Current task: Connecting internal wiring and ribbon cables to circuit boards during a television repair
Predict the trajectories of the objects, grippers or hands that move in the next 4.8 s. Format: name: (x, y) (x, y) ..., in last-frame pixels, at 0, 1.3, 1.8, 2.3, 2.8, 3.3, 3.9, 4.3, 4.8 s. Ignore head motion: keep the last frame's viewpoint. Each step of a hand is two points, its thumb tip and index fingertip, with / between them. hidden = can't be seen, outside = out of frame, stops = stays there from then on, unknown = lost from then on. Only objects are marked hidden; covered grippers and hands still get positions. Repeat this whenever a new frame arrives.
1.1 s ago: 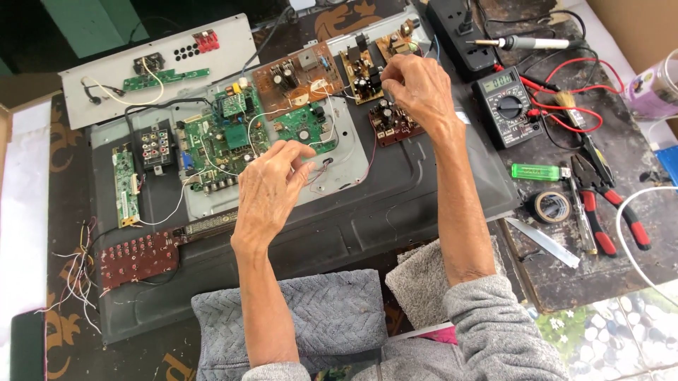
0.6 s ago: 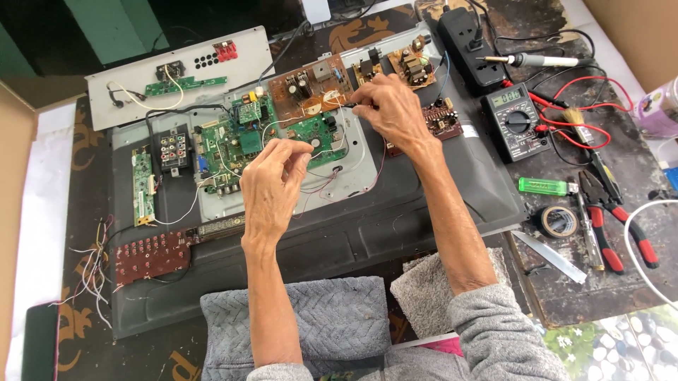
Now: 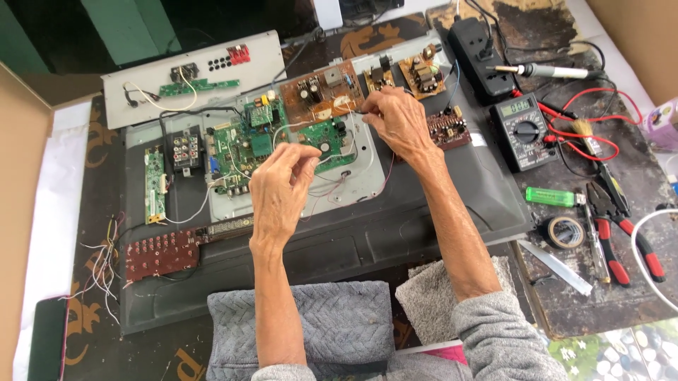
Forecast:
thin red wire: (390, 167) (391, 170) (391, 165) (390, 170) (390, 170) (385, 173) (381, 178) (378, 181) (364, 196)
left hand: (315, 157)/(321, 157) (282, 152)/(288, 153) (287, 155)/(292, 156) (291, 158)/(294, 161) (275, 160)/(281, 160) (246, 160)/(256, 157) (238, 163)/(249, 158) (245, 162)/(254, 154) (317, 174)/(309, 171)
right hand: (366, 117)/(367, 112) (366, 121)/(370, 122) (367, 119)/(371, 121) (367, 127)/(370, 123) (366, 125)/(365, 115) (350, 120)/(345, 108) (336, 140)/(329, 139) (328, 150)/(323, 150) (319, 166)/(313, 162)

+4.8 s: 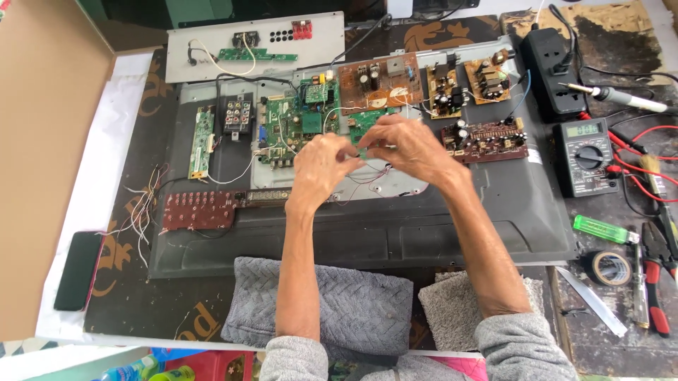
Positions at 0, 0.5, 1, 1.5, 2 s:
thin red wire: (408, 192) (374, 177) (368, 177) stops

